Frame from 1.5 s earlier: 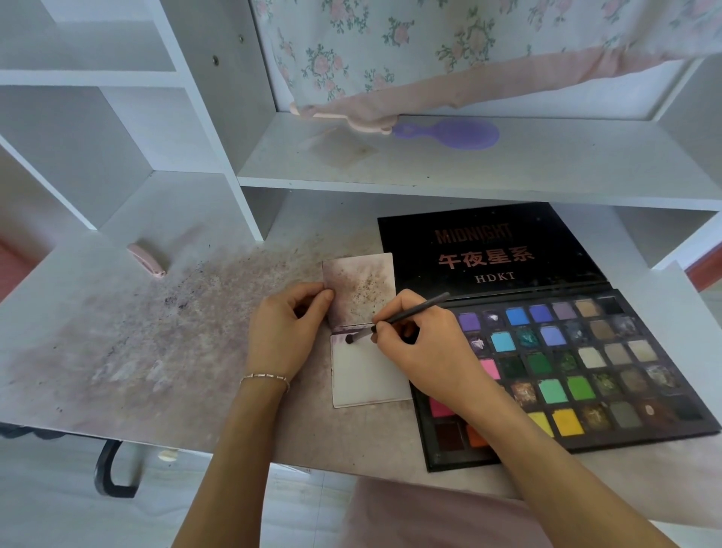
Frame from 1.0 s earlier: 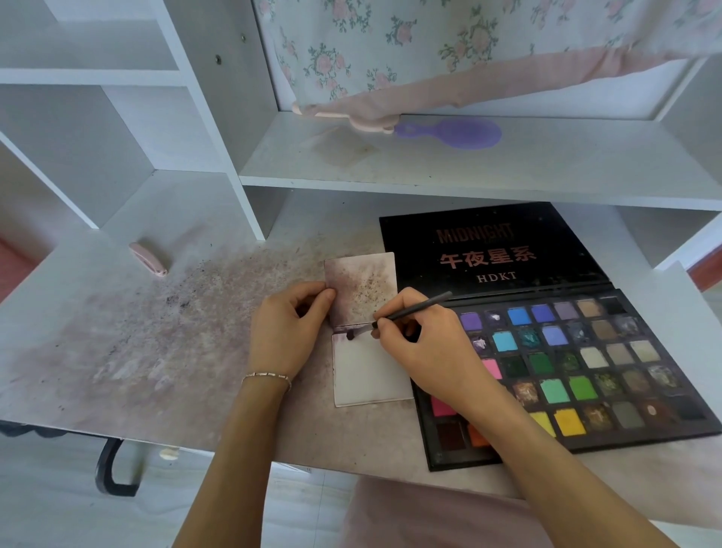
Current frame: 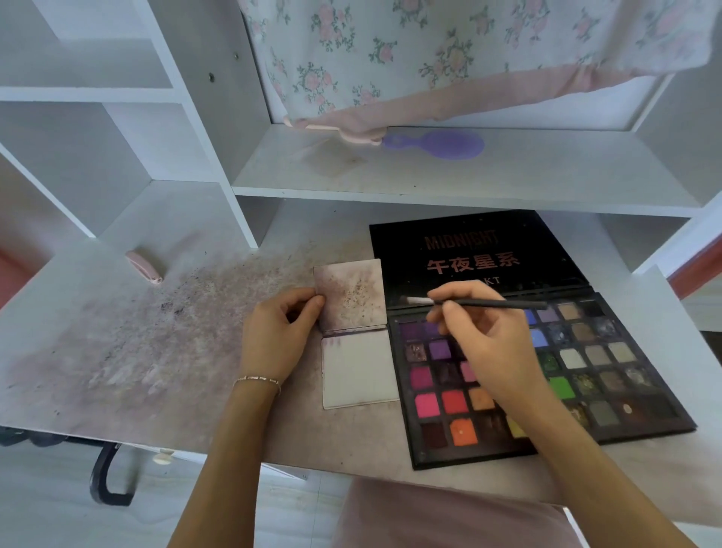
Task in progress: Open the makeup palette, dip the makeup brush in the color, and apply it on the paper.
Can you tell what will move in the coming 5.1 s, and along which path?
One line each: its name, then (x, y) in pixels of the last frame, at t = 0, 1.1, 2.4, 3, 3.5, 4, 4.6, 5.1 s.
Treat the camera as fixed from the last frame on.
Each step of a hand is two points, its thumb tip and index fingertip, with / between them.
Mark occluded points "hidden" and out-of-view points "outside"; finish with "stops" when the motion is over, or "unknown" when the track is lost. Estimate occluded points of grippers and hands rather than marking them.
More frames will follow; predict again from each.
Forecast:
black makeup brush: (472, 302) (549, 306) (518, 302) (398, 313) (393, 318) (393, 319) (394, 319) (443, 295)
left hand: (318, 295)/(324, 289) (316, 294)/(320, 288) (316, 295)/(320, 288) (341, 363)/(327, 303) stops
right hand: (440, 302)/(426, 299) (512, 308)/(509, 312) (483, 303)/(474, 306) (374, 317)/(368, 317) (369, 322)/(363, 323) (370, 325)/(364, 327) (370, 325)/(364, 327) (417, 296)/(401, 289)

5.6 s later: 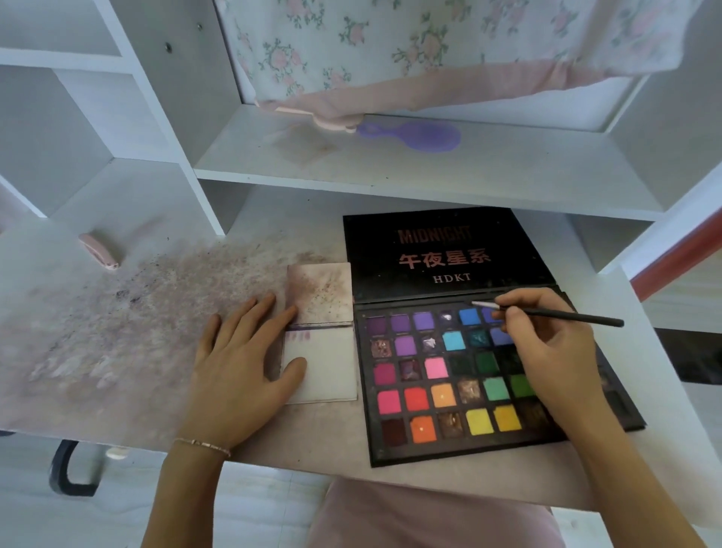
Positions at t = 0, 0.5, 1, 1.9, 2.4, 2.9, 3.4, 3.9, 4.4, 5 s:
black makeup brush: (544, 313) (530, 316) (531, 319) (369, 312) (365, 317) (365, 316) (364, 319) (371, 308) (440, 304) (571, 317)
right hand: (503, 306)/(498, 301) (491, 310)/(489, 308) (492, 315)/(492, 316) (343, 313)/(336, 314) (339, 321)/(330, 319) (339, 320)/(331, 320) (339, 324)/(331, 324) (346, 310)/(335, 309) (410, 302)/(396, 296) (530, 308)/(528, 308)

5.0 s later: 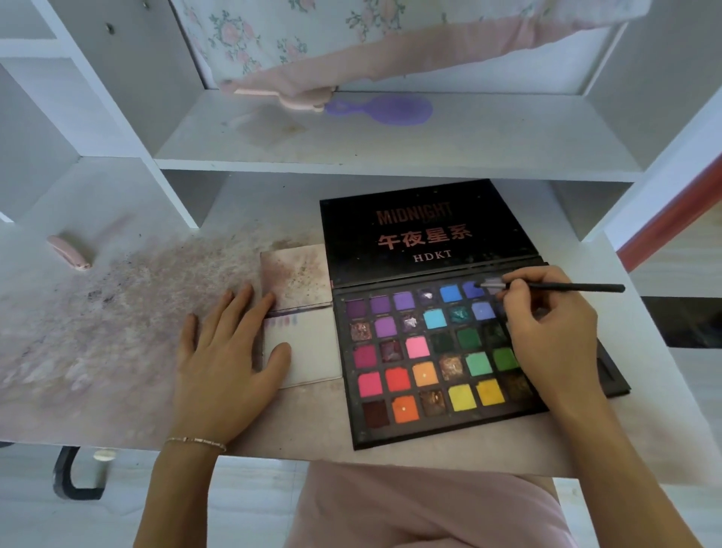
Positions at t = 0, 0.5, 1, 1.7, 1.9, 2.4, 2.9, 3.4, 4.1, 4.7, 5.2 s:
black makeup brush: (549, 286) (539, 286) (539, 288) (365, 288) (349, 290) (348, 295) (346, 294) (348, 295) (438, 293) (554, 305) (580, 307)
small flip-open paper notepad: (299, 312) (299, 312) (299, 312) (299, 312) (299, 312) (299, 312) (299, 312) (299, 312) (298, 310) (317, 301) (312, 297)
left hand: (283, 343)/(271, 285) (284, 344)/(272, 287) (286, 344)/(272, 286) (278, 343)/(270, 283) (276, 345)/(268, 282) (277, 343)/(269, 283) (277, 342)/(269, 283) (277, 343)/(269, 284) (280, 342)/(259, 282) (303, 328)/(283, 270) (316, 331)/(275, 286)
right hand: (510, 280)/(505, 280) (502, 282)/(496, 281) (500, 284)/(495, 281) (339, 294)/(334, 295) (324, 296)/(319, 297) (324, 302)/(318, 302) (323, 301)/(316, 301) (323, 301)/(317, 302) (404, 289)/(393, 284) (514, 294)/(512, 287) (539, 289)/(537, 279)

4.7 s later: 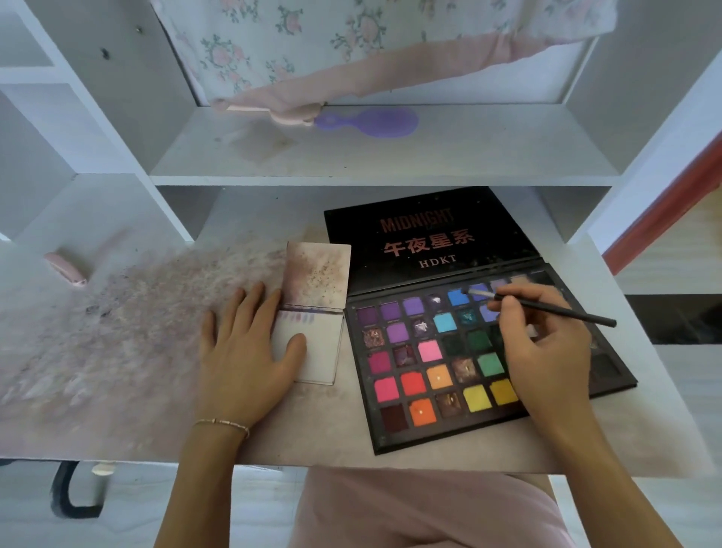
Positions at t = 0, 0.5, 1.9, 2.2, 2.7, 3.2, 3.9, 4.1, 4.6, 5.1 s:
black makeup brush: (538, 306) (563, 308) (550, 301) (532, 293) (366, 281) (357, 289) (357, 291) (357, 288) (370, 278) (488, 286)
left hand: (298, 335)/(277, 280) (311, 338)/(270, 296) (310, 333)/(270, 289) (310, 332)/(271, 287) (306, 331)/(268, 280) (306, 333)/(269, 281) (308, 330)/(269, 281) (305, 334)/(268, 279) (307, 331)/(269, 280) (306, 336)/(267, 297)
right hand: (501, 297)/(498, 290) (525, 291)/(521, 282) (524, 293)/(516, 284) (495, 288)/(491, 283) (343, 283)/(337, 284) (337, 292)/(329, 293) (338, 295)/(329, 295) (338, 291)/(328, 292) (349, 279)/(334, 273) (454, 282)/(449, 275)

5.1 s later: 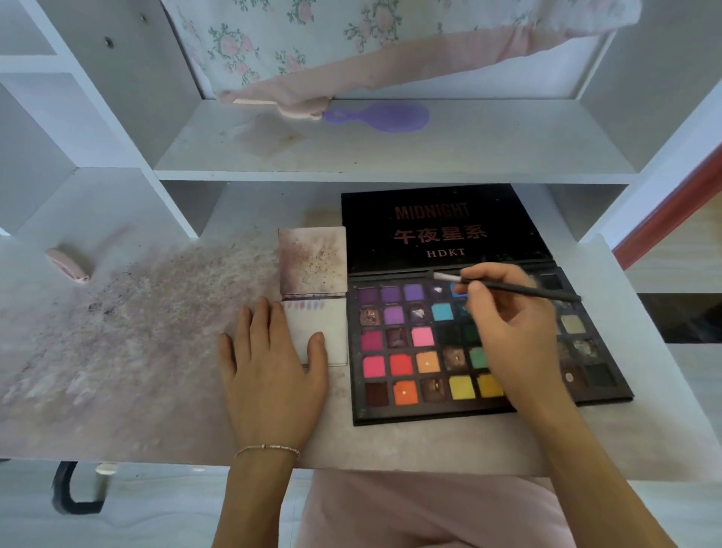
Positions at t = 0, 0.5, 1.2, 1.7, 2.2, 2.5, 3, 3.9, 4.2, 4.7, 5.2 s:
black makeup brush: (503, 286) (598, 292) (585, 298) (573, 297) (424, 289) (376, 283) (373, 288) (373, 286) (393, 276) (581, 303) (626, 292)
left hand: (314, 335)/(273, 295) (315, 337)/(275, 299) (317, 338)/(275, 300) (317, 338)/(274, 298) (312, 333)/(271, 291) (313, 334)/(272, 290) (313, 333)/(269, 287) (313, 332)/(270, 287) (313, 333)/(272, 287) (320, 335)/(274, 292) (339, 350)/(302, 319)
right hand: (467, 281)/(464, 274) (570, 284)/(561, 278) (561, 289)/(547, 285) (546, 289)/(536, 281) (397, 288)/(388, 291) (355, 287)/(348, 288) (351, 292)/(347, 293) (352, 290)/(345, 292) (374, 275)/(363, 275) (544, 290)/(535, 280) (597, 283)/(587, 277)

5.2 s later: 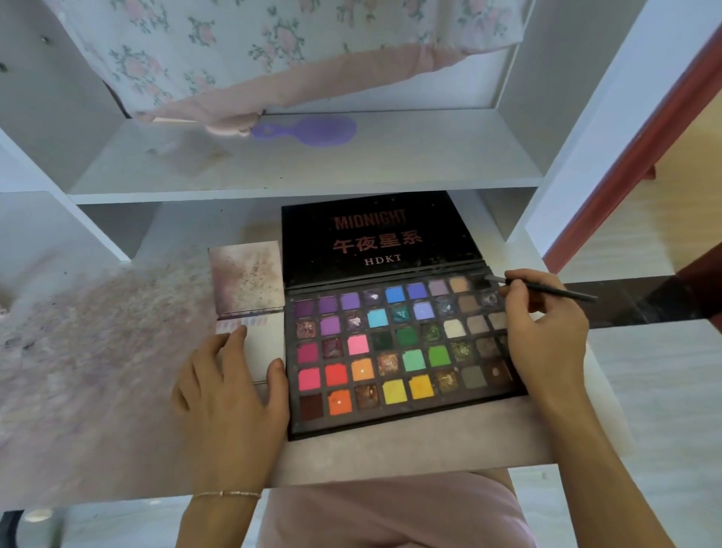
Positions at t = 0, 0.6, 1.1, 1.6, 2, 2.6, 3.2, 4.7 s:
black makeup brush: (539, 288) (535, 292) (478, 305) (338, 315) (316, 295) (312, 301) (310, 301) (419, 324)
left hand: (274, 366)/(240, 337) (277, 365)/(248, 339) (271, 368)/(248, 340) (268, 386)/(249, 348) (241, 397)/(242, 358) (240, 395)/(247, 366) (242, 394)/(246, 365) (258, 277)/(262, 266)
right hand: (515, 281)/(505, 276) (514, 284)/(503, 285) (447, 297)/(438, 297) (313, 314)/(295, 319) (295, 296)/(282, 301) (290, 304)/(276, 311) (288, 304)/(275, 311) (372, 319)/(363, 323)

